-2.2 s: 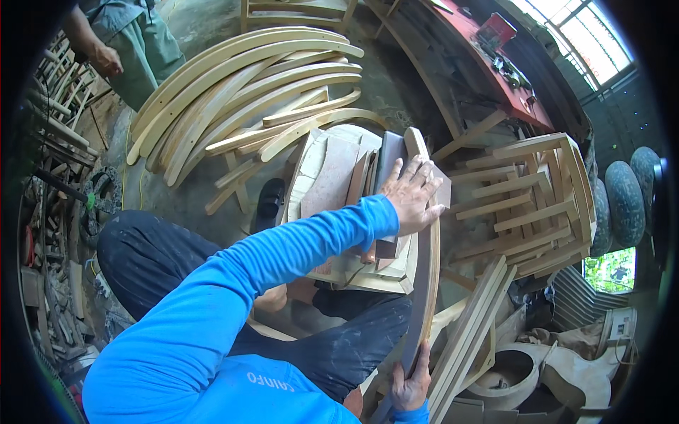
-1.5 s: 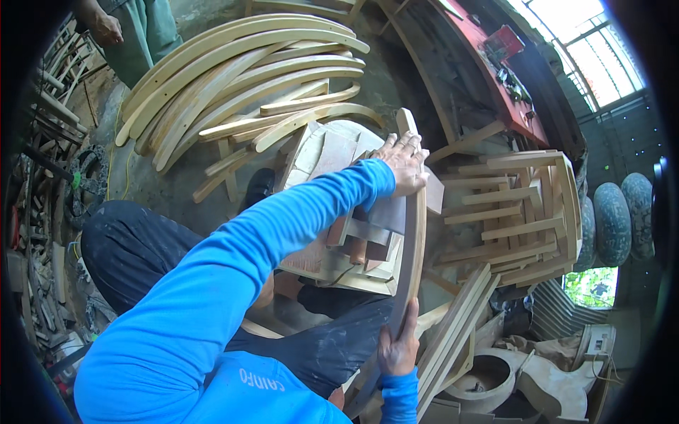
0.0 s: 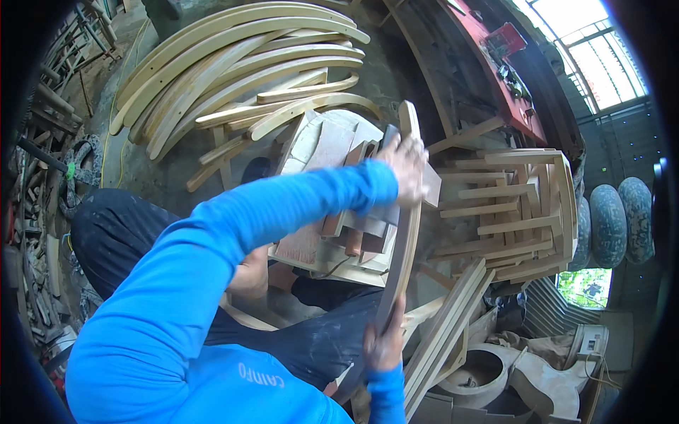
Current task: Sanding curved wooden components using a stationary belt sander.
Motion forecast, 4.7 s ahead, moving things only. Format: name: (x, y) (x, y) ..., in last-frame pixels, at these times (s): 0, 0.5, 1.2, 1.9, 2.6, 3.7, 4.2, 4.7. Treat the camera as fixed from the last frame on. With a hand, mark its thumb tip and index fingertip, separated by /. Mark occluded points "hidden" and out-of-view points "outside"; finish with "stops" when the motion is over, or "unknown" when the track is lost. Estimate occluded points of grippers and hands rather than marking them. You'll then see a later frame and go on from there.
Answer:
curved wooden slat: (406, 242) (411, 220) (409, 229) (416, 209) (394, 328) (414, 190) (411, 190) (399, 295)
left hand: (426, 187)/(422, 151) (426, 158)/(419, 126) (423, 178)/(414, 135) (435, 243)/(443, 216) (432, 310)/(452, 294) (417, 124)/(410, 108) (412, 121)/(409, 110) (423, 258)/(425, 218)
right hand: (372, 323)/(406, 295) (387, 294)/(420, 260) (387, 312)/(419, 276) (406, 220)/(415, 191) (368, 360)/(406, 338) (406, 245)/(431, 207) (403, 230)/(428, 192) (359, 386)/(397, 365)

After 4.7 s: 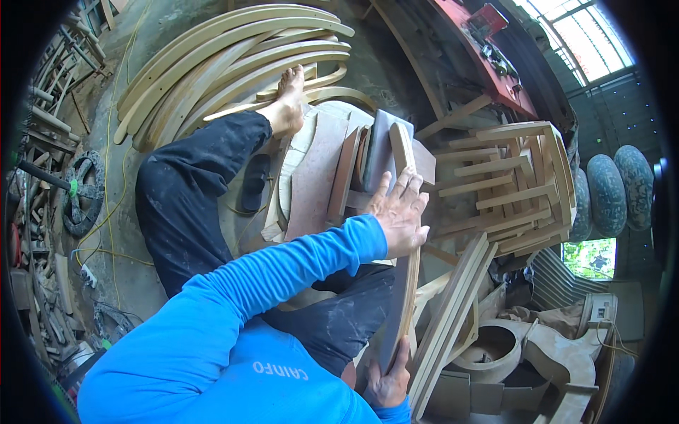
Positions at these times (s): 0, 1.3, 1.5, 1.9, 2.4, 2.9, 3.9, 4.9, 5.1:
curved wooden slat: (406, 265) (412, 175) (409, 215) (403, 246) (403, 211) (407, 209) (400, 141) (385, 185) (393, 175)
left hand: (425, 228)/(422, 192) (404, 111)/(399, 103) (418, 164)/(412, 136) (418, 211)/(411, 162) (413, 138)/(400, 105) (417, 178)/(411, 132) (399, 85)/(390, 70) (396, 163)/(396, 122) (404, 153)/(403, 115)
right hand: (376, 361)/(411, 335) (410, 221)/(427, 180) (395, 298)/(425, 258) (376, 336)/(415, 305) (372, 346)/(389, 330) (369, 353)/(389, 339) (395, 234)/(414, 214) (354, 305)/(374, 286) (358, 290)/(377, 277)

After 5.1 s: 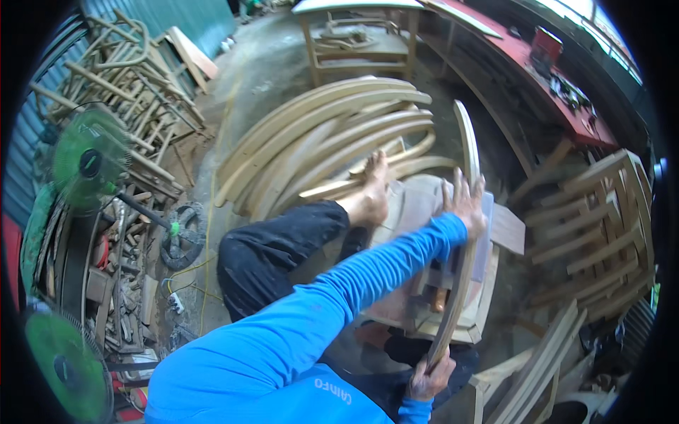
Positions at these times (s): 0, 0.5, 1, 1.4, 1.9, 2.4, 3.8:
curved wooden slat: (468, 242) (467, 175) (468, 221) (488, 143) (483, 204) (490, 211) (468, 248)
left hand: (479, 216)/(474, 175) (476, 131)/(468, 90) (481, 199)/(483, 154) (503, 73)/(484, 34) (499, 178)/(497, 128) (477, 259)/(493, 214) (479, 236)/(485, 194)
right hand: (425, 358)/(446, 346) (438, 284)/(460, 272) (418, 334)/(441, 325) (456, 243)/(480, 230) (427, 314)/(448, 306) (431, 302)/(453, 298) (417, 358)/(430, 358)

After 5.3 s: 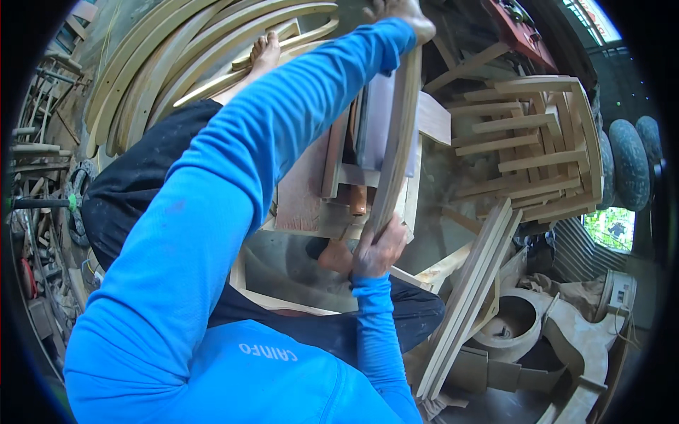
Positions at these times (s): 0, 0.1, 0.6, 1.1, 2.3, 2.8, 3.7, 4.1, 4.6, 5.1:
curved wooden slat: (407, 85) (402, 66) (398, 70) (395, 146) (416, 181) (421, 125) (407, 132) (430, 218) (427, 120) (410, 150)
left hand: (422, 24)/outside (411, 14)/outside (413, 35)/outside (407, 164)/(400, 115) (428, 139)/(414, 84) (403, 51)/(384, 34) (404, 63)/(386, 34) (447, 218)/(440, 149) (420, 123)/(400, 77) (404, 138)/(398, 94)
right hand: (369, 222)/(395, 209) (375, 189)/(401, 174) (373, 185)/(401, 168) (352, 290)/(371, 279) (377, 343)/(408, 331) (424, 257)/(455, 210) (402, 213)/(429, 167) (381, 390)/(416, 375) (424, 165)/(446, 121) (394, 245)/(425, 210)

